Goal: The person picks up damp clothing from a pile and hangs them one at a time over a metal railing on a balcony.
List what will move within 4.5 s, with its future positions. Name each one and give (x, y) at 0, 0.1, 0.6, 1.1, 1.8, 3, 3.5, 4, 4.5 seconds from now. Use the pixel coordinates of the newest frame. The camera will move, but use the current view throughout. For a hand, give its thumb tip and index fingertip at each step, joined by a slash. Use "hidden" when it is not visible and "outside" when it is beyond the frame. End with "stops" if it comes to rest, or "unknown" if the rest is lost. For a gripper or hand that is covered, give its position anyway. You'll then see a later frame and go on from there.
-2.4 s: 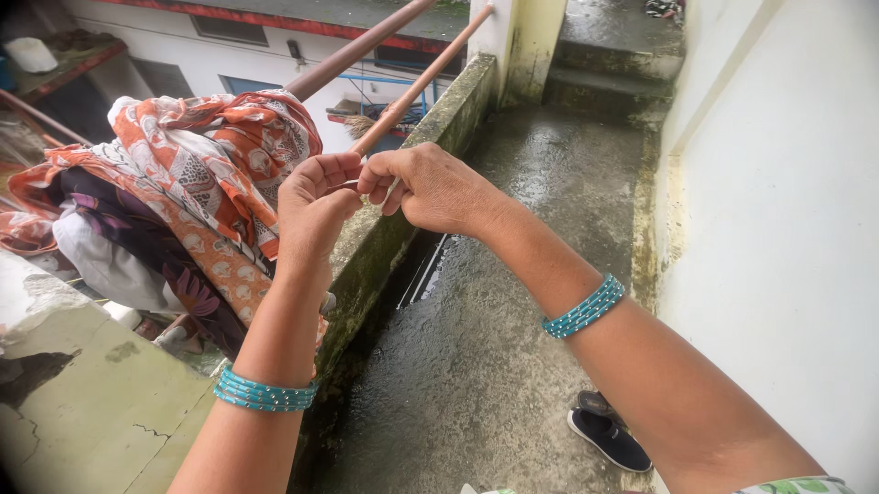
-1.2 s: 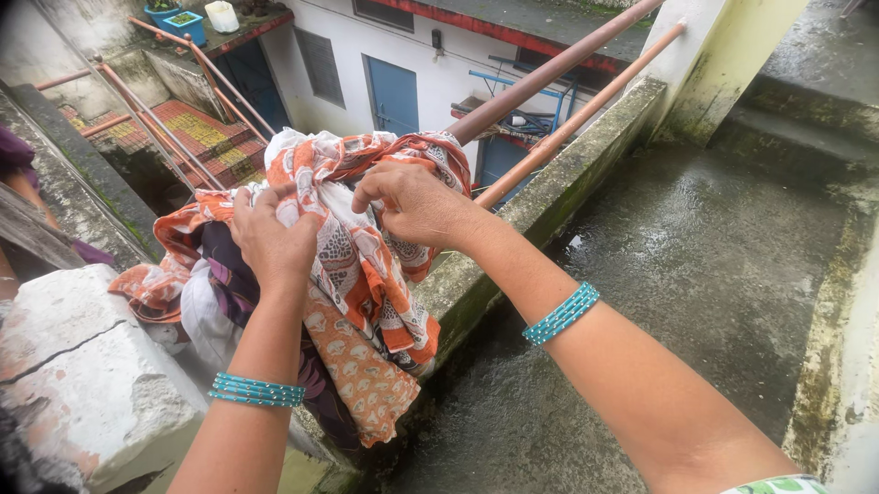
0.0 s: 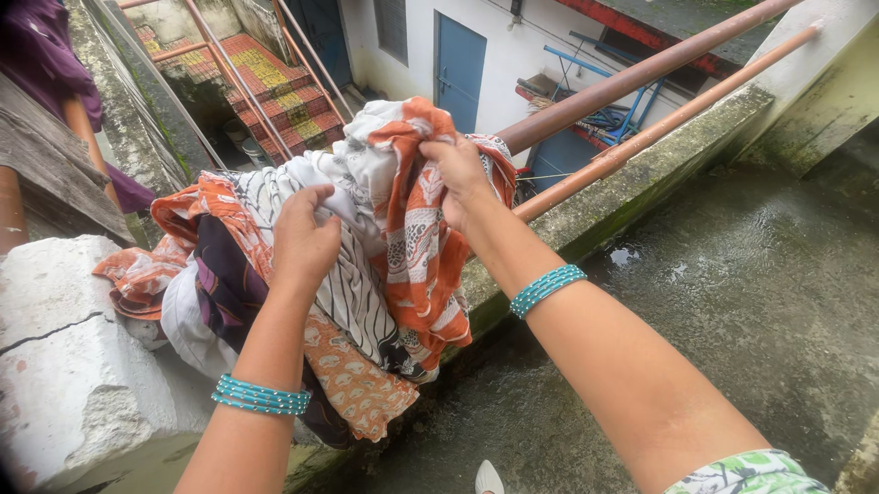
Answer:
orange and white printed scarf: (412, 213) (415, 203) (456, 195) (456, 224) (475, 161) (446, 192) (468, 178) (448, 207) (445, 177)
left hand: (337, 214)/(330, 186) (349, 226)/(332, 195) (401, 193)/(360, 160) (411, 163)/(408, 147) (417, 232)/(356, 174) (394, 170)/(392, 154) (407, 185)/(401, 180) (429, 154)/(432, 151) (384, 221)/(352, 186)
right hand: (423, 149)/(412, 127) (441, 131)/(428, 121) (495, 128)/(489, 126) (440, 198)/(446, 177) (563, 78)/(551, 70) (476, 130)/(465, 123) (532, 98)/(512, 101) (423, 184)/(433, 166) (469, 123)/(467, 112)

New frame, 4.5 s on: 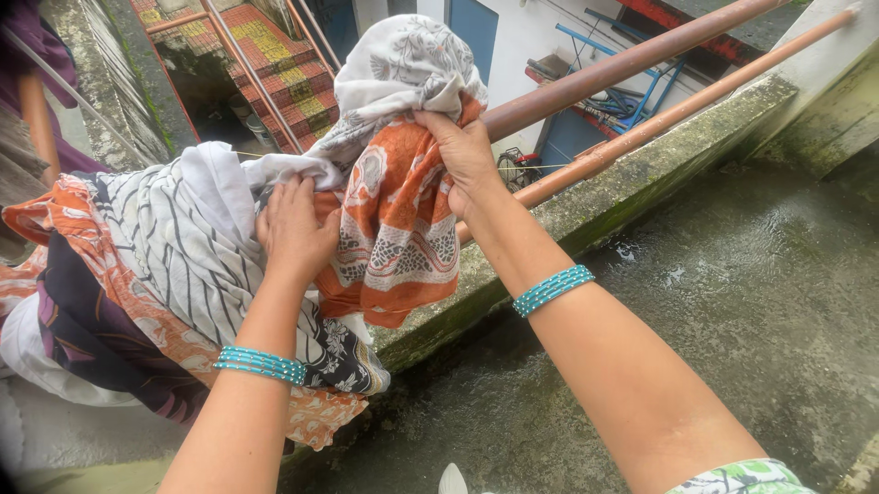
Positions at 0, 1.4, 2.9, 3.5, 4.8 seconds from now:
orange and white printed scarf: (394, 172) (469, 156) (737, 262) outside outside
left hand: (339, 214)/(305, 176) (419, 114)/(426, 91) (728, 102)/(746, 104) outside outside
right hand: (418, 113)/(420, 99) (503, 95)/(498, 86) outside outside outside

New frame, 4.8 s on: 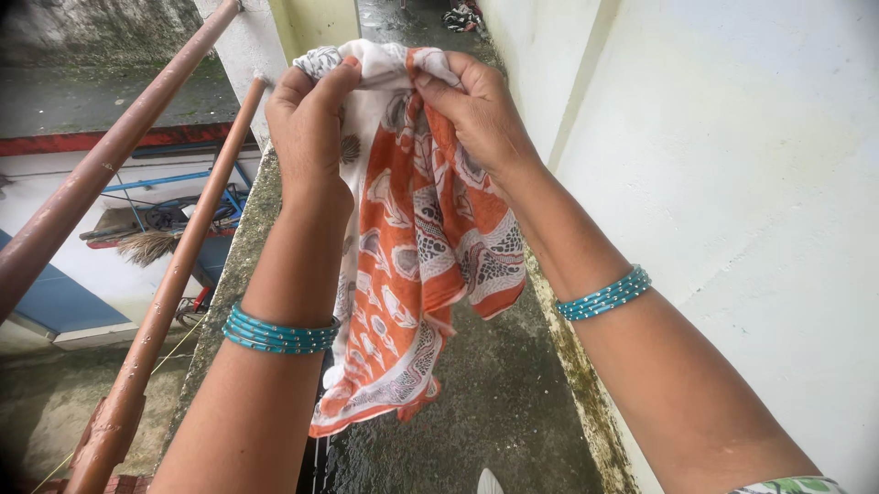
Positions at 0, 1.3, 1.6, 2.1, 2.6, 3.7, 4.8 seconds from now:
orange and white printed scarf: (405, 226) (480, 141) (470, 142) (455, 148) (439, 142) (403, 134) (299, 149)
left hand: (345, 64)/(343, 73) (440, 78)/(433, 83) (399, 60)/(383, 65) (423, 2)/(416, 3) (349, 124)/(325, 130) (294, 101)/(281, 114) (186, 19)/(173, 27)
right hand: (418, 74)/(402, 64) outside outside (437, 14)/outside unknown

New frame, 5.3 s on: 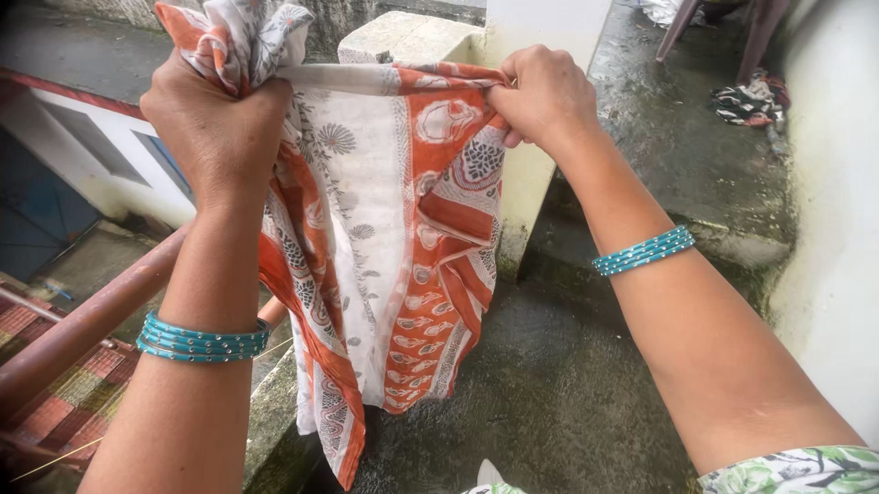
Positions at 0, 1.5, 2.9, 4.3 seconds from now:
orange and white printed scarf: (368, 233) (238, 207) (294, 234) (272, 238)
left hand: (272, 83)/(256, 65) outside (112, 188)/(19, 182) (95, 232)/(108, 235)
right hand: (494, 82)/(497, 102) (319, 30)/(334, 55) (275, 140)/(262, 121) (140, 209)/(112, 180)

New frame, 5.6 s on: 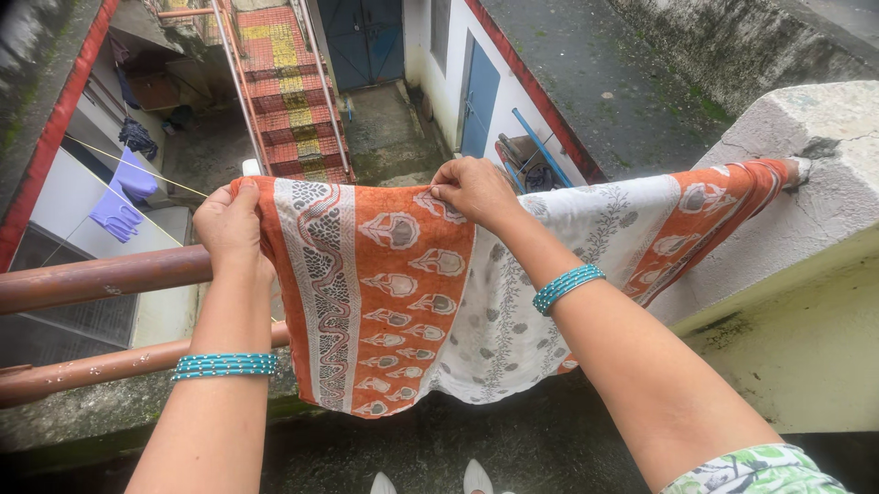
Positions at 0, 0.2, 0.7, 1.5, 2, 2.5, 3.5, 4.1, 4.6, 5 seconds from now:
orange and white printed scarf: (488, 288) (478, 278) (464, 301) (461, 290) (469, 297) (443, 300) (447, 303) (455, 305) (457, 298) (446, 300)
left hand: (251, 180)/(260, 179) (225, 176)/(235, 177) (186, 210)/(180, 206) (189, 240)/(160, 219) (357, 211)/(353, 213) (463, 221)/(452, 214) (470, 203)/(455, 208) (501, 212)/(490, 211) (490, 201)/(478, 208) (487, 196)/(471, 203)
right hand: (436, 190)/(438, 184) (419, 173)/(420, 169) (395, 200)/(402, 199) (386, 195)/(395, 192) (489, 188)/(494, 185) (613, 198)/(609, 192) (634, 182)/(635, 177) (700, 205)/(751, 188) (723, 184)/(735, 187) (708, 170)/(725, 153)

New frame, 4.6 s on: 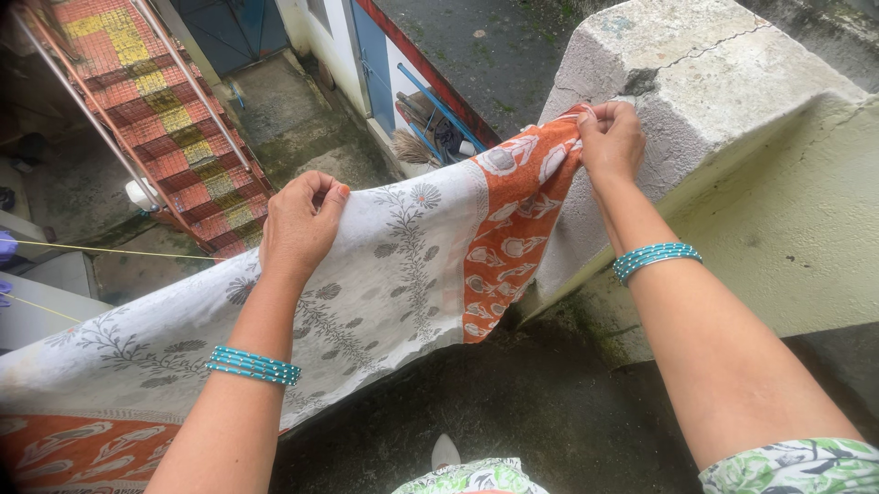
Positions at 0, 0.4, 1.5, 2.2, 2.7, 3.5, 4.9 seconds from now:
orange and white printed scarf: (350, 288) (350, 290) (376, 258) (376, 258) (376, 258) (376, 258) hidden
left hand: (344, 187)/(338, 195) (335, 183)/(324, 193) (250, 265)/(248, 261) outside outside outside outside
right hand: (581, 115)/(592, 115) (562, 103)/(573, 84) (357, 185)/(346, 174) outside outside outside outside

